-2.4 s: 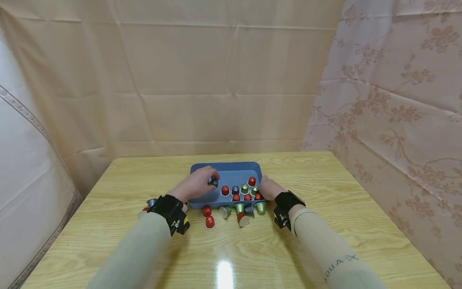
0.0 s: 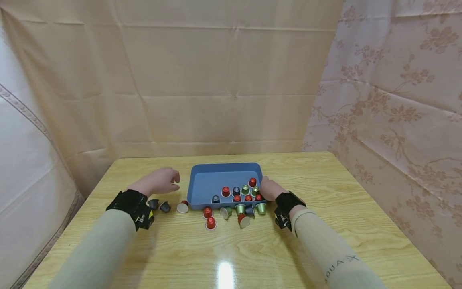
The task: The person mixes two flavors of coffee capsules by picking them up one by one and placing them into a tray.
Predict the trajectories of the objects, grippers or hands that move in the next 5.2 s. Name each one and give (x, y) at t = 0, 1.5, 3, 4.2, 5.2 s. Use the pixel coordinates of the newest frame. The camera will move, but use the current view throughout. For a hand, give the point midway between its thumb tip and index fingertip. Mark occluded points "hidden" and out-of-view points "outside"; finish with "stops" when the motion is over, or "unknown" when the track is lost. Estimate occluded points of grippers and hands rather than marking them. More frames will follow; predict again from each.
dark blue coffee capsule: (153, 204) (155, 202) (181, 179) (198, 192) (200, 199)
left hand: (180, 186) (160, 202) (184, 180) (200, 193) (198, 194)

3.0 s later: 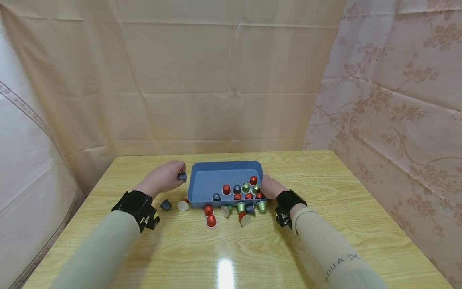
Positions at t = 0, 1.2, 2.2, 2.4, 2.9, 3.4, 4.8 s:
dark blue coffee capsule: (182, 177) (198, 190) (200, 197) stops
dark blue coffee capsule: (166, 206) (166, 206) (166, 206) (166, 206) (166, 206) (166, 206) (171, 190)
left hand: (185, 178) (201, 192) (199, 192) (194, 191) (179, 193) (170, 202) (175, 194)

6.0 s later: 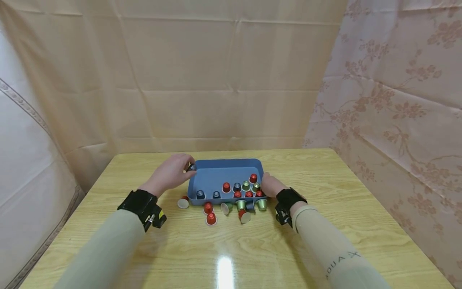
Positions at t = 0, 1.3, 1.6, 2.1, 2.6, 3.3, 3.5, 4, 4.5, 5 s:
dark blue coffee capsule: (192, 168) (199, 175) (199, 180) (199, 181) (200, 186) stops
left hand: (197, 170) (203, 178) (202, 180) (202, 181) (202, 183) (189, 180) (181, 183) (166, 191) (156, 205) (150, 208)

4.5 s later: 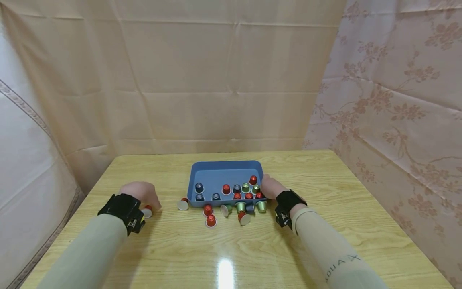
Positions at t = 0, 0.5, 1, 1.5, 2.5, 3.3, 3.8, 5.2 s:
red coffee capsule: (147, 211) (145, 212) (146, 210) (163, 192) (188, 174) (205, 184) (208, 187) (209, 190)
left hand: (156, 207) (150, 209) (152, 207) (162, 193) (192, 178) (208, 184) (210, 187) (184, 190)

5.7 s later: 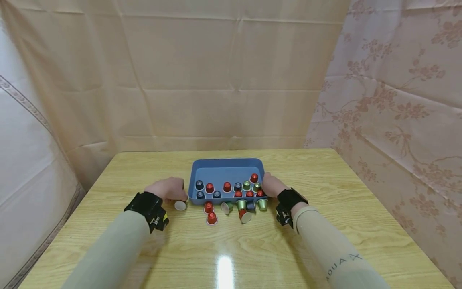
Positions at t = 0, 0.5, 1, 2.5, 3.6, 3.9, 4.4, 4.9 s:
red coffee capsule: (180, 204) (175, 206) hidden (223, 184) (228, 194) stops
left hand: (184, 197) (182, 202) (181, 194) (228, 186) (230, 190) (227, 191) (221, 199) (222, 213)

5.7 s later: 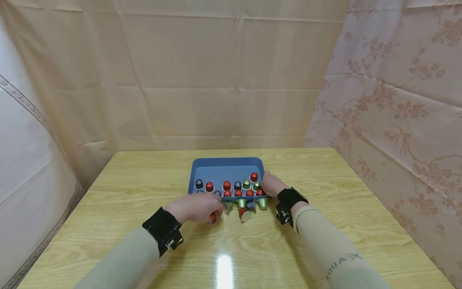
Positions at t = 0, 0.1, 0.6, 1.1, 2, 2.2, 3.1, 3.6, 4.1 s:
red coffee capsule: (213, 218) (213, 218) (215, 215) (217, 200) (217, 183) (217, 183) (218, 187) stops
left hand: (215, 218) (215, 218) (217, 218) (219, 204) (221, 186) (221, 184) (222, 185) (218, 186) (215, 193)

